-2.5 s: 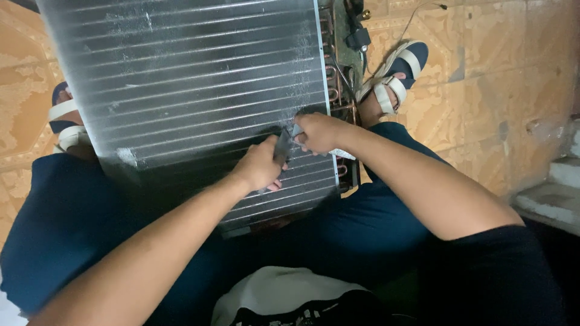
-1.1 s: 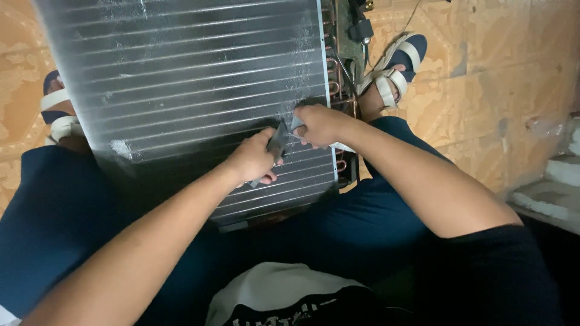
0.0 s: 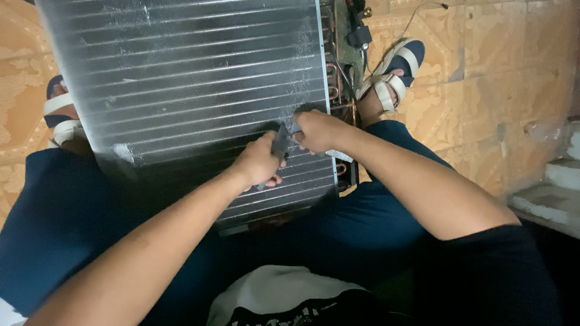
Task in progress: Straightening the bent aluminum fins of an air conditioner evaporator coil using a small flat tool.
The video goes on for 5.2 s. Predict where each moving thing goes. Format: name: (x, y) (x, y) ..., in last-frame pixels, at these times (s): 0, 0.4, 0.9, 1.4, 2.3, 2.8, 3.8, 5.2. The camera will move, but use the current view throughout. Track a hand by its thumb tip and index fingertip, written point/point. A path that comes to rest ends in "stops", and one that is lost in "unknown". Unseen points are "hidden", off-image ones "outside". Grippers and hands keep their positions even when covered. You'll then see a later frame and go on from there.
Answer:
dark gray flat metal blade: (280, 144) (281, 143) (282, 143) (281, 137) (272, 147) (273, 137) (279, 122) (273, 116)
light silver flat metal blade: (297, 131) (295, 130) (296, 131) (299, 119) (309, 121) (314, 105) (303, 109) (307, 103)
left hand: (277, 155)/(281, 146) (279, 153)/(283, 148) (280, 154)/(283, 149) (280, 148)/(284, 135) (269, 158)/(268, 144) (272, 147)/(274, 139) (280, 133)/(276, 121) (273, 125)/(275, 113)
right hand: (299, 137)/(298, 129) (299, 139)/(297, 125) (298, 140)/(298, 134) (301, 130)/(297, 114) (313, 131)/(313, 121) (315, 116)/(313, 105) (307, 119)/(308, 110) (308, 114)/(309, 110)

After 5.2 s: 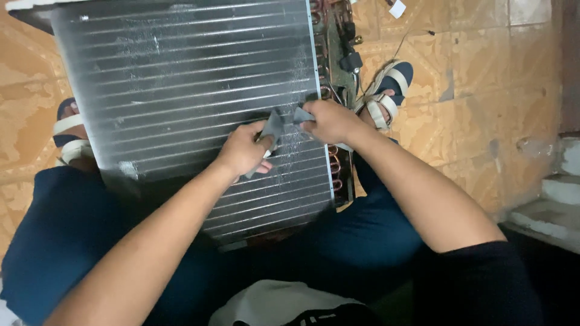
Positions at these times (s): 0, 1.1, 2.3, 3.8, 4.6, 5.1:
dark gray flat metal blade: (271, 129) (276, 136) (282, 139) (272, 154) (277, 152) (277, 149)
light silver flat metal blade: (304, 116) (299, 123) (301, 129) (295, 147) (298, 146) (298, 143)
left hand: (271, 137)/(273, 126) (273, 146)/(274, 136) (271, 152)/(278, 141) (264, 167)/(265, 160) (268, 161)/(272, 153) (268, 158)/(270, 147)
right hand: (304, 126)/(306, 122) (300, 131)/(306, 128) (300, 140)/(312, 133) (293, 155)/(301, 150) (299, 155)/(313, 149) (296, 153)/(313, 148)

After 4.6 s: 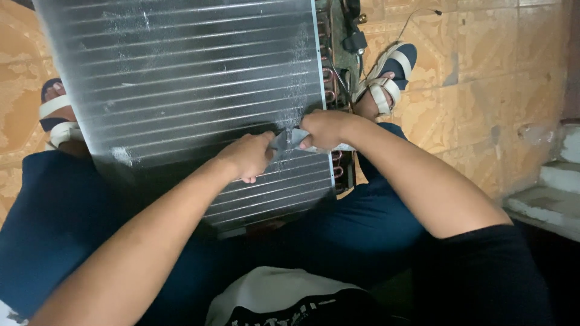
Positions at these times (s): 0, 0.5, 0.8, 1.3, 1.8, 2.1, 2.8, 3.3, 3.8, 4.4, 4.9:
dark gray flat metal blade: (278, 143) (279, 140) (280, 139) (279, 144) (278, 135) (270, 135) (275, 128) (218, 104) (123, 71) (158, 89) (178, 106)
light silver flat metal blade: (300, 137) (300, 134) (300, 133) (298, 132) (300, 119) (306, 116) (302, 113) (305, 116) (306, 118) (303, 124) (301, 125)
left hand: (269, 152)/(273, 144) (269, 149)/(271, 138) (268, 152)/(271, 138) (274, 156)/(274, 142) (274, 143)/(278, 133) (271, 147)/(272, 134) (274, 139)/(272, 125) (204, 130)/(210, 110) (129, 99)/(118, 61) (150, 110)/(146, 86) (170, 126)/(169, 101)
right hand: (300, 147)/(315, 140) (298, 144)/(315, 139) (298, 144)/(316, 141) (295, 144)/(303, 143) (299, 130)/(302, 125) (304, 128)/(308, 121) (304, 120)/(304, 116) (302, 130)/(307, 124) (309, 128)/(309, 122) (314, 133)/(302, 115) (318, 135)/(302, 123)

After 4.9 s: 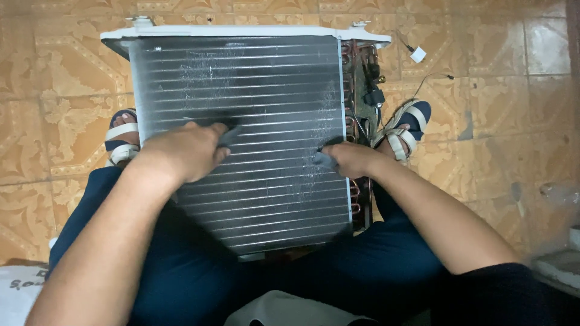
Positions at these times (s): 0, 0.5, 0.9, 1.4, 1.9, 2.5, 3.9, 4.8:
dark gray flat metal blade: (227, 137) (257, 141) (283, 144) (284, 174) (281, 162) (230, 78) (280, 159) (276, 135)
light silver flat metal blade: (324, 160) (421, 65) (358, 125) (349, 143) (347, 148) (373, 119) (341, 149) (348, 128)
left hand: (220, 152)/(220, 132) (33, 66)/(41, 54) (245, 152)/(262, 148) (251, 167)/(268, 174) (245, 167)/(278, 146) (213, 109)/(223, 91) (264, 174)/(269, 148) (262, 142)/(264, 137)
right hand: (339, 170)/(325, 159) (418, 71)/(435, 52) (365, 133)/(358, 128) (362, 141)/(354, 137) (363, 144)/(351, 140) (390, 118)/(379, 115) (352, 167)/(344, 145) (357, 141)/(353, 124)

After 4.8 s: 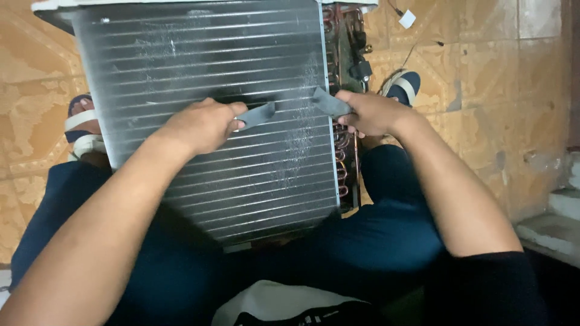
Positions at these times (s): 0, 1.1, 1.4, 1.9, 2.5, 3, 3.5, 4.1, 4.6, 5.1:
dark gray flat metal blade: (255, 117) (273, 136) (285, 141) (283, 142) (286, 143) (287, 142) stops
light silver flat metal blade: (333, 106) (325, 118) (318, 131) (317, 132) (314, 134) (313, 135) stops
left hand: (239, 126)/(241, 121) (263, 140)/(265, 128) (276, 146)/(278, 135) (275, 148)/(274, 135) (276, 149)/(277, 140) (278, 148)/(277, 137) (279, 147)/(279, 140) (279, 145)/(277, 136) (283, 150)/(283, 145) (286, 147)/(287, 144)
right hand: (344, 120)/(339, 101) (335, 127)/(329, 119) (330, 134)/(323, 126) (325, 135)/(322, 126) (323, 134)/(321, 128) (324, 139)/(322, 130) (323, 140)/(322, 135) (320, 141)/(318, 132) (310, 143)/(311, 129) (309, 139)/(310, 125)

